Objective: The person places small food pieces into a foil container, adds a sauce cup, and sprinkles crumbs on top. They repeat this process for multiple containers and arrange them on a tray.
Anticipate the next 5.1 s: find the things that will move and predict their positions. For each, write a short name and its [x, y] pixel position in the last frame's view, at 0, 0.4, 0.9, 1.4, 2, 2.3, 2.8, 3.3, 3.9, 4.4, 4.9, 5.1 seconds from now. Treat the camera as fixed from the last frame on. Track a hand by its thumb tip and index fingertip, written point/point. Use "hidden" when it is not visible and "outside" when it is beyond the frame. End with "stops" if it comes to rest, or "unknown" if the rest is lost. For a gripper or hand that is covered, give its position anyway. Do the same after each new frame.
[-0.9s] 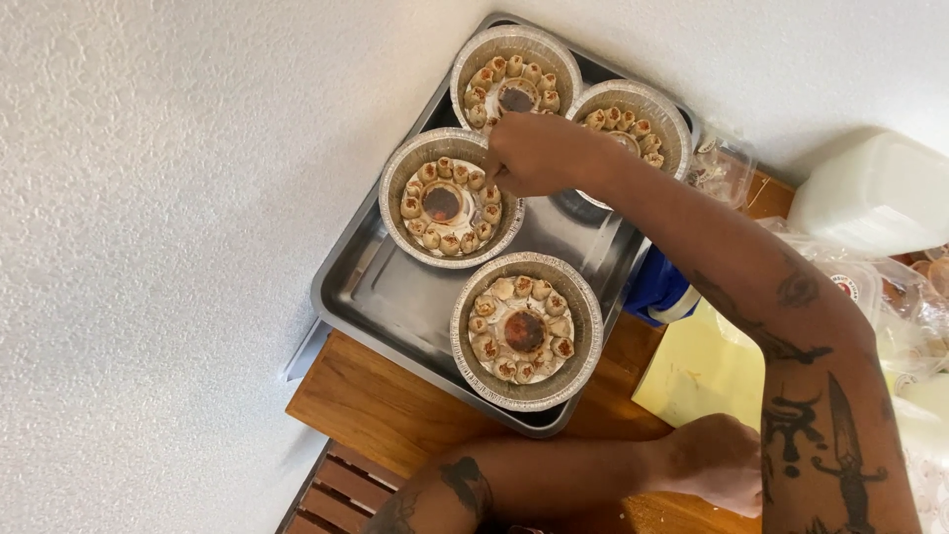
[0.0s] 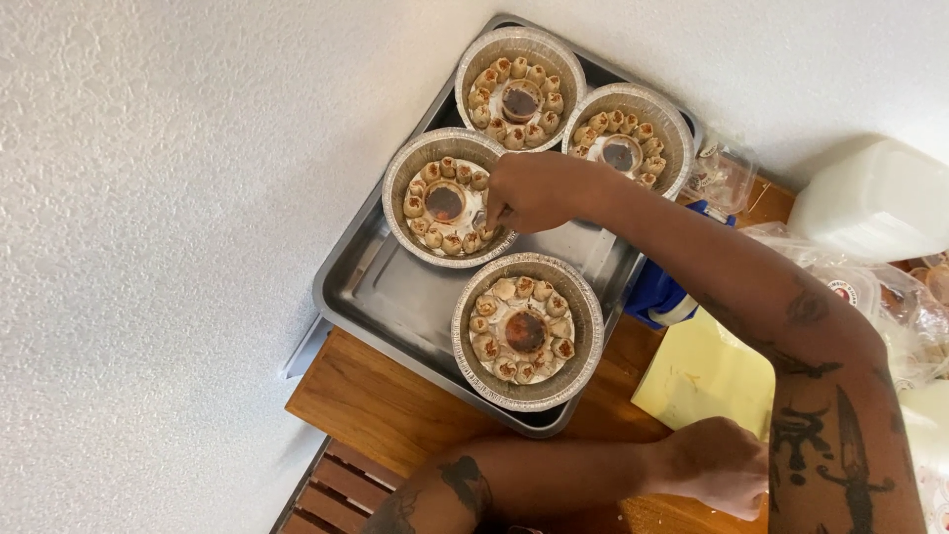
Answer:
left hand: [751, 483]/[742, 481] [744, 490]/[733, 483] [771, 492]/[739, 482] [755, 486]/[732, 483] [753, 480]/[731, 476] [758, 482]/[732, 484] [750, 491]/[736, 486] [747, 488]/[736, 487] [745, 496]/[739, 499] [734, 510]/[720, 497] stops
right hand: [507, 211]/[488, 231] [501, 221]/[475, 241] [478, 229]/[452, 245] [460, 226]/[412, 220] [450, 195]/[410, 194] [454, 189]/[413, 184] [499, 222]/[468, 223] [568, 297]/[530, 292] [577, 317]/[571, 325] [596, 346]/[612, 350] [584, 362]/[593, 383] [599, 375]/[610, 381]

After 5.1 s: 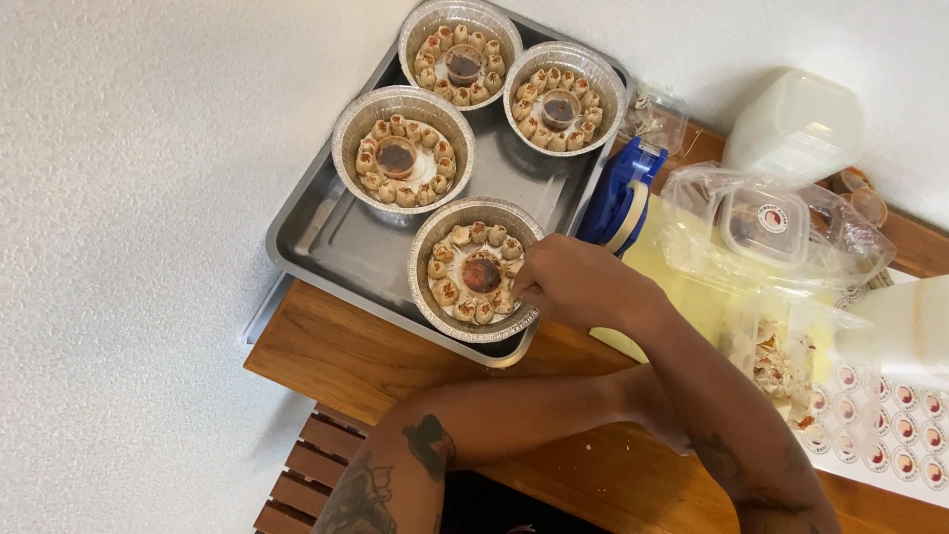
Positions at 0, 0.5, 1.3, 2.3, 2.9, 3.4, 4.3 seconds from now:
left hand: [697, 432]/[683, 420] [691, 433]/[677, 425] [603, 388]/[591, 385] [703, 429]/[690, 434] [700, 413]/[678, 427] [707, 422]/[686, 433] [708, 422]/[691, 433]
right hand: [547, 288]/[555, 283] [507, 314]/[497, 323] [483, 304]/[460, 300] [518, 268]/[511, 263] [523, 278]/[509, 279] [521, 280]/[510, 275] [522, 246]/[511, 247]

